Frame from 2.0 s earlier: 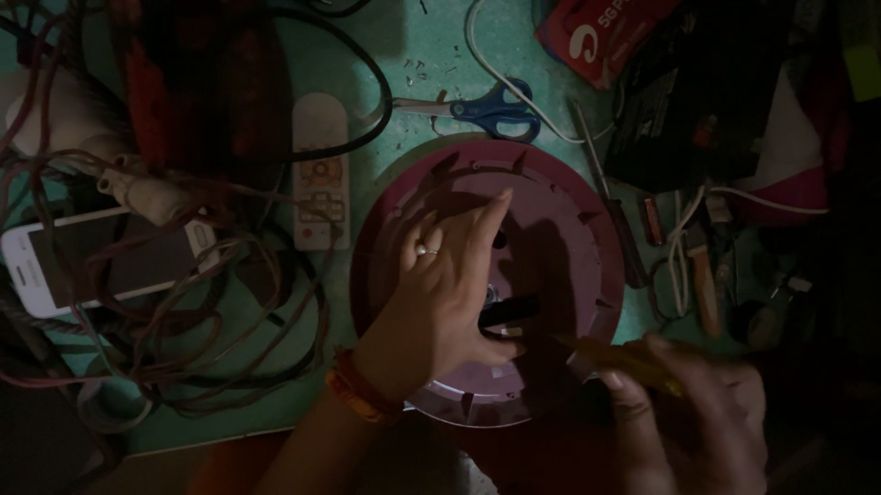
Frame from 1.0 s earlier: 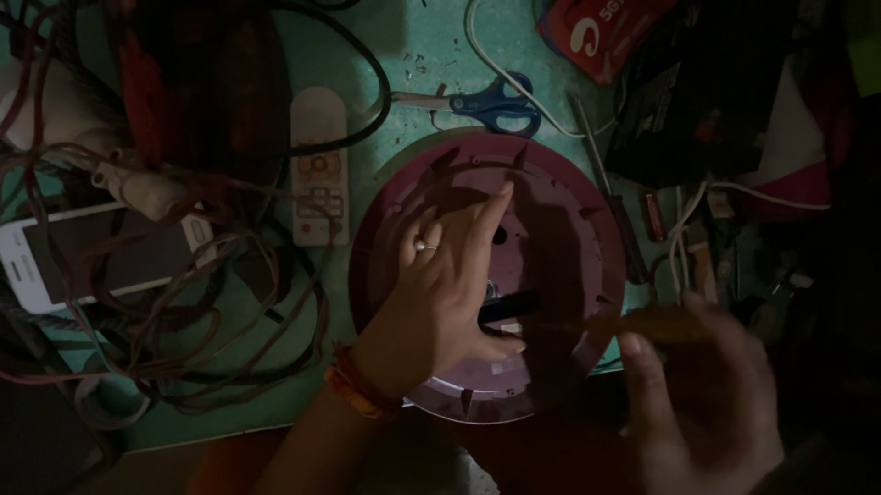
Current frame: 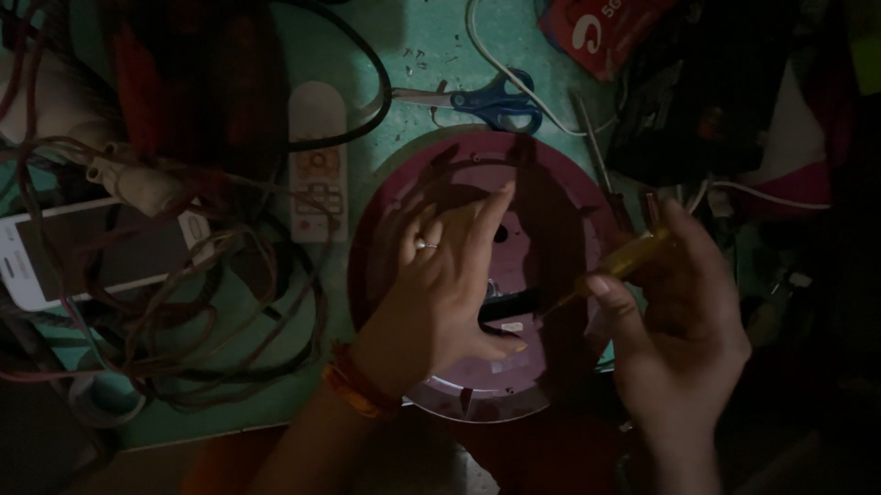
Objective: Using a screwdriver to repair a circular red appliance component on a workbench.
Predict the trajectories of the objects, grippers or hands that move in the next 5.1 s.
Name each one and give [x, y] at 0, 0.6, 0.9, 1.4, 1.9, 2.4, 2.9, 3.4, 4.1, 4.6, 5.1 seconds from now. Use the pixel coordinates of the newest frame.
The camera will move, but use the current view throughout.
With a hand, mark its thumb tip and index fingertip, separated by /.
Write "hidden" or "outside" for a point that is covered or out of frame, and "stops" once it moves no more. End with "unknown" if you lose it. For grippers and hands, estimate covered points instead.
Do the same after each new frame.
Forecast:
yellow-handled screwdriver: [614, 268] [630, 290] [633, 286] [614, 278] [605, 311] [624, 323] [613, 336] [603, 339] [611, 341] [602, 345] [609, 339]
right hand: [598, 276]/[671, 201] [605, 288]/[683, 228] [608, 286]/[693, 232] [602, 290]/[676, 228] [606, 322]/[667, 289] [624, 334]/[714, 315] [606, 346]/[694, 326] [607, 355]/[677, 338] [607, 351]/[695, 340] [599, 358]/[679, 340] [606, 353]/[680, 328]

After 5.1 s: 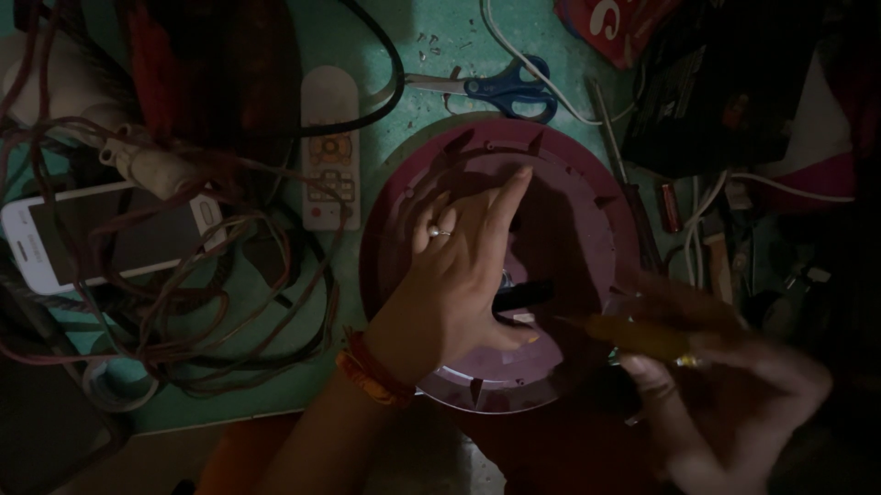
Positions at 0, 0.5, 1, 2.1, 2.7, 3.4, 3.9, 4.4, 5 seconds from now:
right hand: [624, 348]/[704, 323] [636, 354]/[719, 333] [636, 363]/[676, 336] [640, 375]/[661, 356] [644, 366]/[709, 346] [650, 363]/[707, 336] [645, 371]/[674, 348] [648, 361]/[704, 345] [653, 360]/[687, 336]

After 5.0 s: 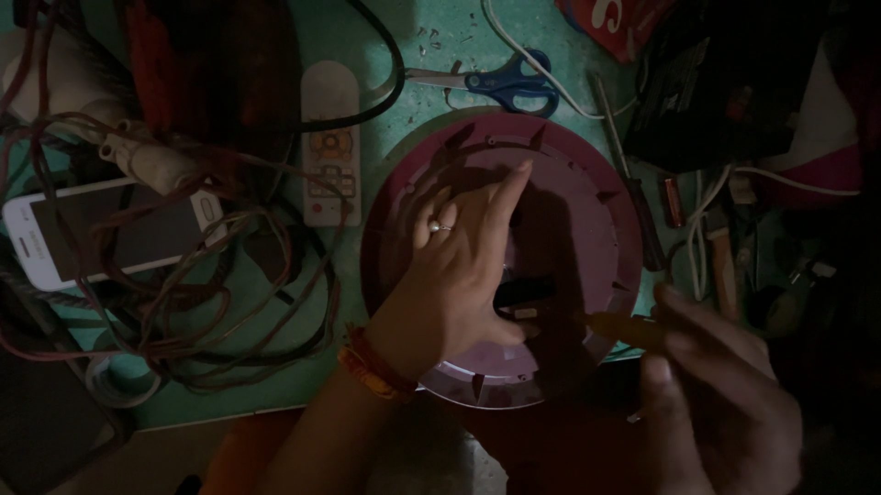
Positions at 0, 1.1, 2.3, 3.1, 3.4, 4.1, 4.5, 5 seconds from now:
right hand: [652, 357]/[686, 333] [647, 360]/[696, 343] [637, 346]/[710, 325] [650, 340]/[718, 320] [638, 338]/[692, 316] [638, 344]/[672, 315] [629, 344]/[680, 316] [630, 346]/[692, 306]

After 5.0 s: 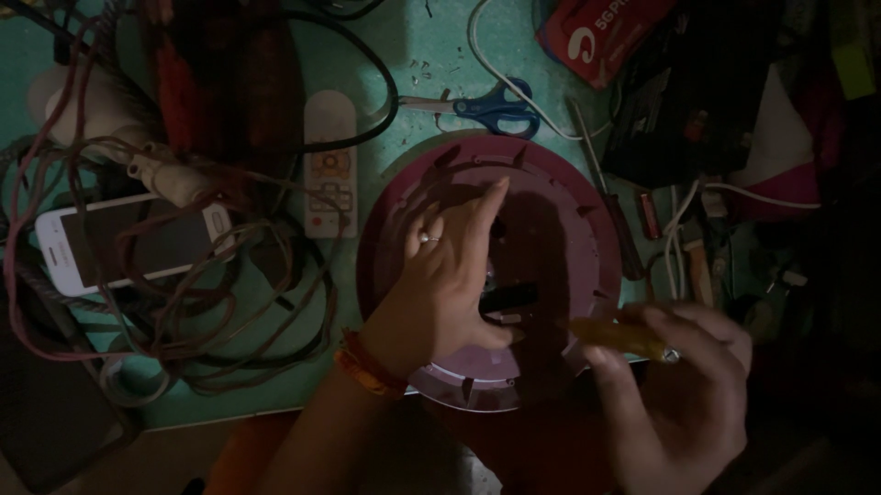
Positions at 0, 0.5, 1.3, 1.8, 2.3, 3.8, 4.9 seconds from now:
yellow-handled screwdriver: [608, 333] [635, 331] [581, 344] [575, 340] [572, 342] [762, 374] [638, 332]
left hand: [519, 342]/[499, 180] [521, 340]/[500, 180] [521, 336]/[501, 183] [519, 336]/[491, 174] [483, 243]/[453, 152] [497, 248]/[457, 157] [508, 341]/[499, 178]
right hand: [605, 345]/[657, 306] [628, 345]/[680, 298] [536, 325]/[553, 322] [530, 321]/[548, 314] [532, 315]/[554, 331] [765, 343]/[744, 321] [653, 323]/[703, 340]

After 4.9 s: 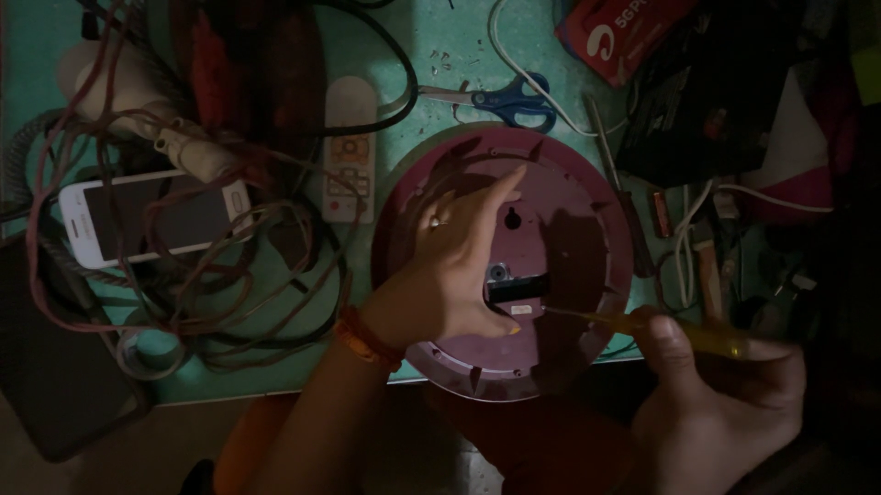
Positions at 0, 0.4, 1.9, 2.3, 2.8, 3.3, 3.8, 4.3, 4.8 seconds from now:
yellow-handled screwdriver: [650, 329] [643, 327] [634, 327] [636, 328] [636, 327] [626, 328] [628, 323] [620, 319] [682, 346]
right hand: [666, 319]/[717, 338] [660, 316]/[710, 338] [641, 325]/[691, 344] [642, 327]/[702, 341] [642, 326]/[697, 342] [622, 333]/[679, 341] [631, 331]/[704, 308] [640, 339]/[686, 306] [641, 336]/[655, 321]

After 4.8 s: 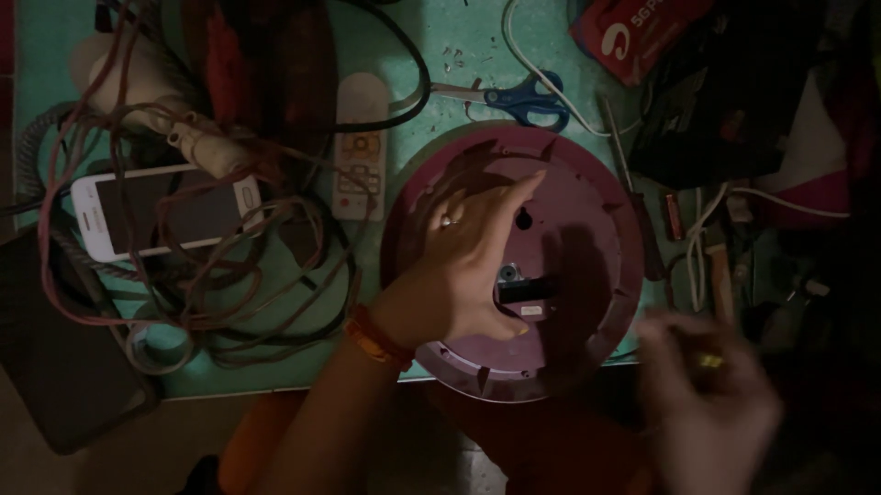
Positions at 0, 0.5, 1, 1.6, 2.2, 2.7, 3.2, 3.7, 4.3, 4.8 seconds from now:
yellow-handled screwdriver: [695, 351] [595, 339] [592, 338] [588, 334] [586, 333] [589, 332] [586, 337] [587, 342] [597, 339] [631, 148]
right hand: [653, 340]/[667, 324] [553, 316]/[576, 318] [548, 316]/[568, 306] [552, 318]/[568, 312] [550, 320]/[566, 314] [549, 318]/[565, 310] [549, 316]/[569, 315] [547, 320]/[568, 317] [558, 319]/[572, 308] [574, 155]/[570, 148]

